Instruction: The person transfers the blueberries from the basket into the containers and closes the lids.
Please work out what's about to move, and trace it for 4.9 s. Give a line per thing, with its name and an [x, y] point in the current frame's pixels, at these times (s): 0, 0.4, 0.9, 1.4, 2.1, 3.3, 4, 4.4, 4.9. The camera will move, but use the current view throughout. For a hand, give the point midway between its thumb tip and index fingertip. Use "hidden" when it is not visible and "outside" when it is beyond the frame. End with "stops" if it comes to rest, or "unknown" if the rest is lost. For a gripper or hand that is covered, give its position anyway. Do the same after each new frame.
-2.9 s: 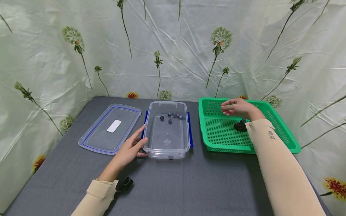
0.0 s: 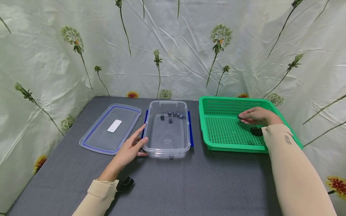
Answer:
blueberry: [239, 117] [233, 112] [222, 107] [211, 103] [193, 102] [163, 110] [155, 132] stops
right hand: [238, 117] [232, 112] [223, 106] [212, 103] [195, 102] [165, 109] [163, 110] [164, 110] [167, 108]

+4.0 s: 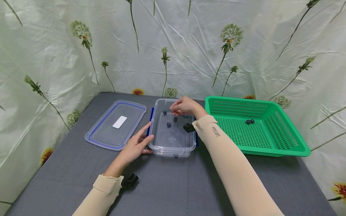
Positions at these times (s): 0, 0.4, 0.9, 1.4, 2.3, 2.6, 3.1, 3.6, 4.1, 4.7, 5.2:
right hand: [169, 108] [170, 108] [173, 106] [180, 103] [207, 98] [216, 98] [232, 103] [243, 112] [248, 119] [249, 122] unknown

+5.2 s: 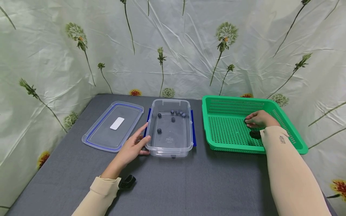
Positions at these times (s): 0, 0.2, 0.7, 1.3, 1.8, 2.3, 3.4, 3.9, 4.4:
blueberry: [245, 120] [245, 120] [243, 115] [233, 108] [223, 103] [213, 101] [187, 103] [184, 119] [184, 119]

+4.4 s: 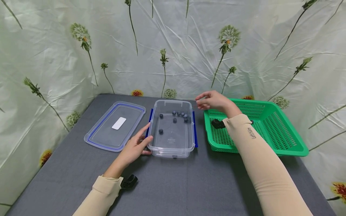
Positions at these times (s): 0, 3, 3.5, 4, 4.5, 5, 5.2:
blueberry: [252, 122] hidden hidden hidden [241, 110] [226, 111] [218, 114]

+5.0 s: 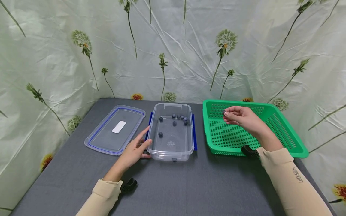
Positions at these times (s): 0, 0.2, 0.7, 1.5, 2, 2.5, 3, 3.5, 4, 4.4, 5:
blueberry: [224, 113] [216, 116] [194, 116] [174, 114] [170, 112] [161, 122] stops
left hand: [149, 134] [149, 134] [149, 134] [149, 134] [149, 134] [149, 134] [149, 134] [147, 133] [124, 124] [104, 118] [92, 122]
right hand: [223, 114] [216, 117] [194, 117] [174, 114] [169, 112] [168, 112] [167, 115] [161, 118] [145, 123] [132, 127] [121, 136]

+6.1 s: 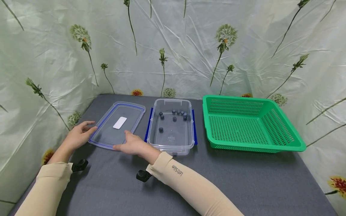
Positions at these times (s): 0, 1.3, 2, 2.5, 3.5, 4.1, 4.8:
clear plastic lid with blue seal: [117, 124] [111, 127] [119, 117] [142, 117] [174, 120] [177, 119] [175, 117]
left hand: [92, 125] [86, 126] [91, 115] [115, 116] [145, 121] [147, 119] [146, 115]
right hand: [117, 139] [125, 131] [139, 120] [167, 118] [202, 118] [203, 116] [201, 112]

